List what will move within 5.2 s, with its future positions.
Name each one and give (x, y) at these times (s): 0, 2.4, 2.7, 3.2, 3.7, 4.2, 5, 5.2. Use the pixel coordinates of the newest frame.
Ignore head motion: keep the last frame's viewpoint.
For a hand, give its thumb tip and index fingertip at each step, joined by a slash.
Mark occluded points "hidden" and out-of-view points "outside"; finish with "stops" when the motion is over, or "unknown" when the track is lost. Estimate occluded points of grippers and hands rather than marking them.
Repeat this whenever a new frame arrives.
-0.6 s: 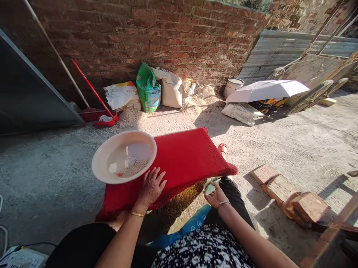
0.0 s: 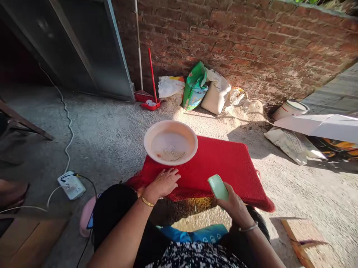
light green scrub brush: (218, 188) (212, 171) (200, 168) (205, 176) (234, 186) (267, 197) (280, 203) (229, 163)
left hand: (175, 184)/(180, 178) (174, 178)/(175, 176) (174, 178)/(175, 176) (189, 176)/(193, 171) (193, 176)/(194, 167) stops
right hand: (216, 199)/(219, 184) (201, 175)/(210, 170) (197, 173)/(203, 166) (208, 184)/(211, 175) unknown

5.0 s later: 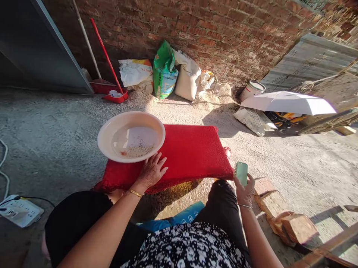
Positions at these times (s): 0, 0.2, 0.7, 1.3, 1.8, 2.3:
light green scrub brush: (241, 173) (199, 148) (219, 148) (186, 134) (221, 136) (201, 126)
right hand: (235, 175)/(245, 173) (196, 154)/(201, 149) (216, 152)/(221, 149) (183, 139)/(187, 135) (218, 139)/(223, 138) (197, 129)/(201, 128)

